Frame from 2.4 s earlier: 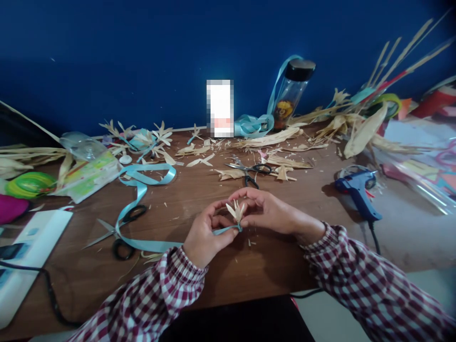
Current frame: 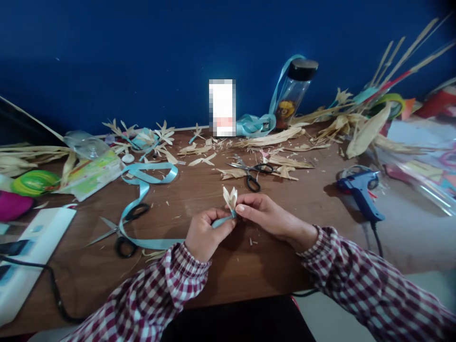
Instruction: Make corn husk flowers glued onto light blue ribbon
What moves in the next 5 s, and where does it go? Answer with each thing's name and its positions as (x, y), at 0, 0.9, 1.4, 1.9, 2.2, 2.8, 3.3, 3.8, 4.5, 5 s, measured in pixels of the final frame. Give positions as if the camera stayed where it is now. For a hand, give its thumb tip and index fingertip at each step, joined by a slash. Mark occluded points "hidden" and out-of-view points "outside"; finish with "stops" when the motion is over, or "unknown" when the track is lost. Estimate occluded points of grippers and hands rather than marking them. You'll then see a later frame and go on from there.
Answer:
corn husk flower: (231, 200) (232, 200) (237, 199) (243, 186) (239, 191) (236, 208) (233, 207) stops
long light blue ribbon: (136, 201) (134, 201) (133, 202) (129, 204) (120, 208) (129, 204) stops
blue hot glue gun: (361, 190) (361, 190) (361, 190) (361, 190) (361, 190) (361, 190) (363, 185) (413, 170) (279, 226) (277, 228)
left hand: (237, 219)/(234, 222) (235, 217)/(235, 220) (235, 219)/(235, 223) (202, 205)/(201, 213) (220, 208)/(226, 197) (230, 226)/(234, 227) (230, 221)/(232, 222) stops
right hand: (236, 209)/(231, 212) (239, 208)/(233, 210) (238, 213)/(240, 212) (246, 197)/(241, 195) (239, 204)/(239, 201) (261, 212)/(257, 213) (358, 197)/(370, 189) (404, 190)/(410, 176) (290, 232)/(289, 251) (288, 237)/(291, 255)

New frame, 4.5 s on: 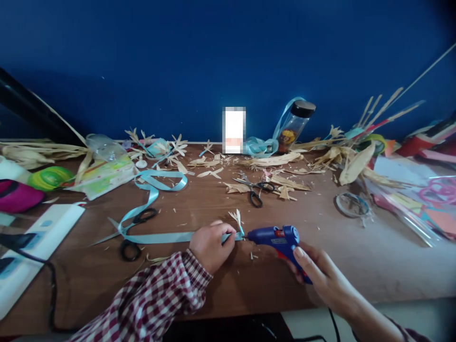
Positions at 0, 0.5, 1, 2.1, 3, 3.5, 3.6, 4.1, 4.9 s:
corn husk flower: (237, 219) (237, 219) (238, 218) (237, 218) (227, 219) (236, 219) stops
blue hot glue gun: (280, 240) (278, 242) (282, 246) (280, 245) (276, 243) (270, 245) (268, 244) (279, 240) (267, 243)
right hand: (290, 247)/(288, 266) (288, 252)/(290, 270) (293, 257)/(295, 276) (291, 258)/(294, 275) (286, 257)/(290, 273) (281, 259)/(274, 261) (279, 258)/(269, 256) (287, 254)/(286, 267) (278, 257)/(268, 252)

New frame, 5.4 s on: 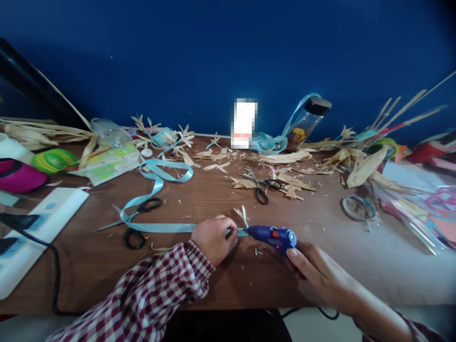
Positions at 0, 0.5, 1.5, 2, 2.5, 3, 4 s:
blue hot glue gun: (277, 237) (282, 238) (278, 239) (281, 241) (280, 237) (328, 226) (357, 211)
right hand: (289, 251)/(285, 258) (292, 250)/(293, 269) (292, 255)/(290, 265) (293, 255)/(296, 275) (290, 250)/(294, 273) (341, 239)/(331, 236) (272, 217)/(270, 220)

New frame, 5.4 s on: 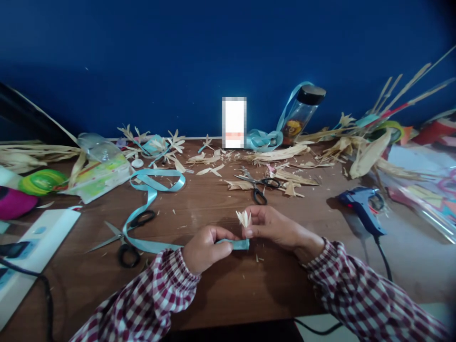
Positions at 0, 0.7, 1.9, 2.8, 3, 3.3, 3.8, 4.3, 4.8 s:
left hand: (233, 247)/(240, 247) (231, 248)/(241, 247) (238, 238)/(237, 237) (236, 234)/(237, 232) (238, 235)/(237, 233) (238, 237)/(238, 234) (237, 240)/(236, 240) (239, 241)/(238, 238) (235, 236)/(236, 237)
right hand: (243, 235)/(245, 228) (242, 238)/(246, 229) (238, 225)/(244, 222) (240, 227)/(240, 230) (240, 225)/(243, 231) (240, 227)/(242, 231) (240, 227)/(241, 230) (239, 224)/(242, 229) (239, 223)/(243, 227)

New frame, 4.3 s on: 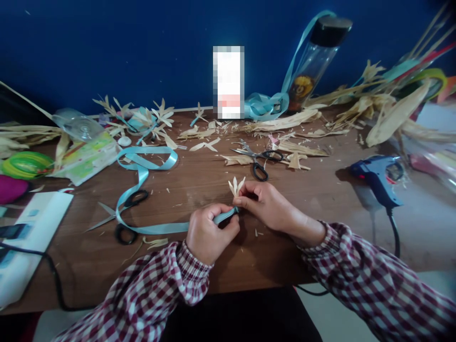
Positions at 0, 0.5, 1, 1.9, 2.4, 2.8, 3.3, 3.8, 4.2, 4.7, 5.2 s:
left hand: (236, 217)/(235, 214) (232, 212)/(233, 213) (235, 215)/(233, 217) (235, 223)/(231, 227) (237, 221)/(230, 224) (234, 214)/(231, 218) (231, 208)/(231, 213) (230, 209)/(230, 209) (233, 214)/(234, 219) (234, 214)/(232, 218) (234, 216)/(230, 224)
right hand: (235, 200)/(239, 205) (235, 199)/(240, 203) (234, 201)/(239, 204) (239, 214)/(229, 213) (234, 211)/(235, 216) (233, 205)/(234, 210) (235, 201)/(237, 207) (236, 203)/(242, 209) (235, 206)/(236, 212) stops

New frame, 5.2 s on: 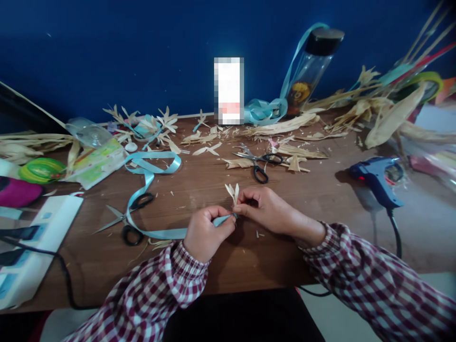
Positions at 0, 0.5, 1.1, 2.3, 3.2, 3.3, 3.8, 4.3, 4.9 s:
right hand: (235, 207)/(238, 212) (236, 208)/(240, 213) (235, 205)/(238, 213) (236, 208)/(233, 213) (239, 211)/(240, 215) (239, 211)/(241, 216) (240, 211)/(229, 213) (236, 211)/(237, 216) (239, 214)/(243, 218)

